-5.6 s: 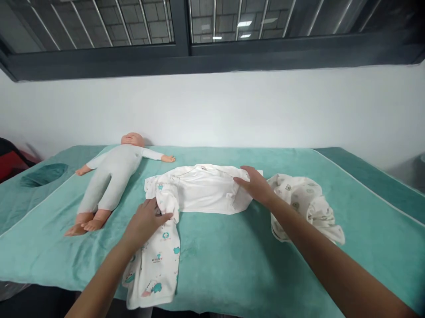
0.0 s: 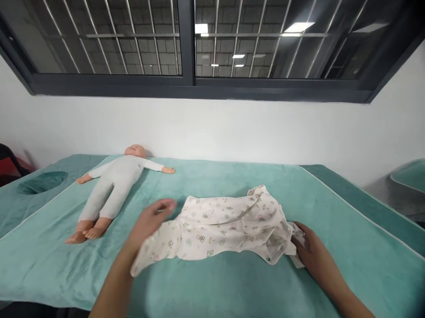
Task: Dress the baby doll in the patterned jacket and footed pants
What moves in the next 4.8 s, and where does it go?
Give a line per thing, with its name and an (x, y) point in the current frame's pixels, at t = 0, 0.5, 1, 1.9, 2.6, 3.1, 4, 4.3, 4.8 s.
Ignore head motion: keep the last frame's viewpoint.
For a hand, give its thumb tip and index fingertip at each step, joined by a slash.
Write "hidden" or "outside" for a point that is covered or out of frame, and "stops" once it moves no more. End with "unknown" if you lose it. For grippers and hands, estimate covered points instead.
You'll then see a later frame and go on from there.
white patterned baby jacket: (216, 226) (227, 221) (216, 255) (223, 229) (218, 216) (215, 207) (216, 212) stops
white patterned footed pants: (282, 237) (304, 233) (328, 229) stops
left hand: (175, 207)/(176, 201) (205, 218)/(210, 216) (237, 204)/(236, 208) (167, 193)/(174, 193) (163, 185)/(159, 191) (159, 176)/(158, 179) (183, 189)/(182, 187) (180, 184)/(178, 187) (183, 185)/(182, 183)

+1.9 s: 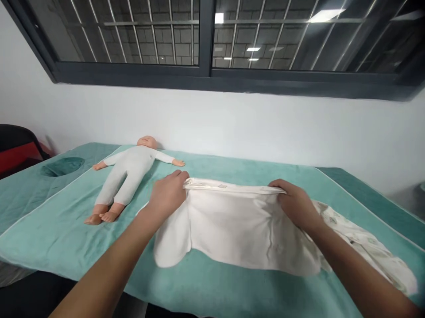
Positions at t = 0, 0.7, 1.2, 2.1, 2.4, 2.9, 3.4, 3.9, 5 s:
white patterned baby jacket: (232, 225) (226, 214) (223, 204) (223, 210) (221, 209) (222, 210) (220, 210) (225, 205) (225, 205)
left hand: (181, 185)/(187, 185) (175, 177)/(171, 183) (171, 168)/(169, 171) (194, 183)/(192, 181) (191, 177)/(188, 180) (193, 179)/(192, 177) (188, 179)/(191, 176) (191, 180)/(194, 178) (124, 160)/(130, 166)
right hand: (284, 197)/(271, 190) (276, 203)/(281, 211) (277, 184)/(277, 187) (257, 184)/(256, 185) (256, 181)/(256, 176) (211, 184)/(211, 177) (208, 175)/(211, 173) (197, 201)/(198, 189) (153, 147)/(161, 148)

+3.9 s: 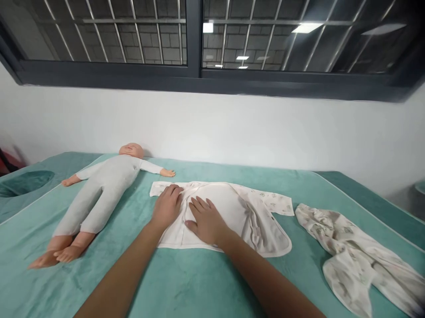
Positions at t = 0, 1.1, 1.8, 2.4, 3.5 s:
baby doll: (115, 178) (117, 174) (127, 168) (228, 209) (232, 208)
white patterned baby jacket: (222, 216) (222, 216) (222, 216) (222, 216) (197, 227)
left hand: (180, 195)/(184, 191) (98, 173)/(108, 180) (106, 171)/(118, 169) (221, 223)/(211, 205) (174, 181)/(173, 180)
right hand: (188, 221)/(189, 204) (137, 156)/(147, 156) (137, 144)/(135, 149) (228, 174)/(224, 175) (188, 192)/(196, 191)

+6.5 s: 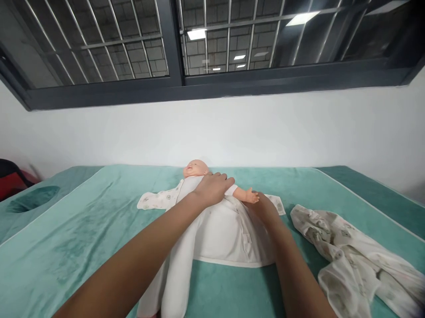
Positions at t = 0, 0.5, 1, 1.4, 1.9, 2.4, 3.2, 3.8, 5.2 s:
baby doll: (188, 210) (185, 204) (197, 220) (182, 237) stops
white patterned baby jacket: hidden (221, 226) (215, 221) (189, 219) (182, 209) (179, 210) (168, 234) stops
white patterned footed pants: (352, 256) (352, 256) (352, 256) (352, 256) (352, 256) (352, 256) (373, 268) (382, 274) (130, 291)
left hand: (221, 189)/(227, 188) (218, 190)/(221, 188) (218, 183)/(221, 183) (179, 189)/(179, 191) (178, 198)/(182, 205) (178, 203)/(179, 208) (163, 205)/(163, 204) (166, 229)/(168, 231) (108, 207)/(123, 206)

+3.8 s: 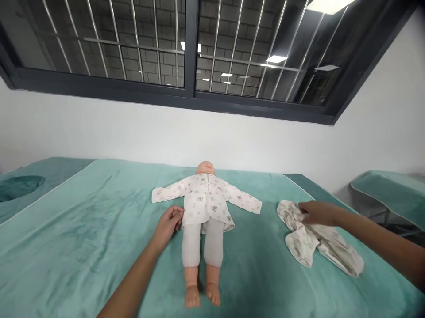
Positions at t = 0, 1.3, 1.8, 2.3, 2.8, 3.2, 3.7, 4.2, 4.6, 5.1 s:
white patterned footed pants: (317, 235) (199, 244) (220, 253) (219, 261) (206, 266) (198, 309) (208, 301) (211, 311) (214, 284) (215, 270)
left hand: (185, 211)/(184, 214) (190, 177)/(192, 179) (202, 176)/(205, 179) (204, 191)/(209, 189) (199, 208)/(207, 203) unknown
right hand: (297, 201)/(311, 205) (214, 193)/(214, 202) (215, 200)/(205, 202) (217, 219)/(201, 215) (207, 235)/(190, 239) outside (226, 283)/(224, 280) (226, 287)/(217, 273) (229, 252)/(225, 249) (229, 234)/(227, 230)

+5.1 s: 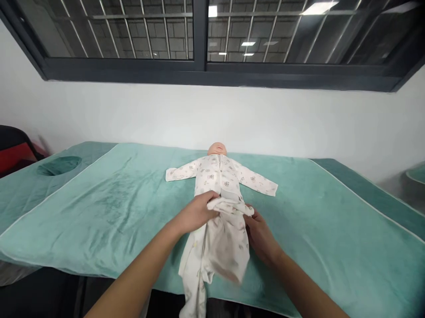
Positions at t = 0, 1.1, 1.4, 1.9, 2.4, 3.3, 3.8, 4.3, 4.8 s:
white patterned footed pants: (216, 243) (214, 229) (217, 223) (207, 223) (199, 228) (188, 263) (190, 253) (188, 237) (195, 237)
left hand: (221, 214)/(227, 204) (211, 183)/(207, 189) (212, 198)/(212, 199) (210, 189)/(213, 196) (196, 198)/(204, 200) (171, 254)/(177, 247) (177, 244)/(178, 238) (180, 210)/(180, 208) (196, 202)/(205, 187)
right hand: (238, 214)/(236, 211) (211, 205)/(208, 196) (226, 183)/(220, 183) (213, 202)/(207, 197) (205, 218)/(196, 209) (200, 226)/(196, 227) (201, 226)/(197, 225) (194, 218)/(194, 220) (215, 194)/(220, 193)

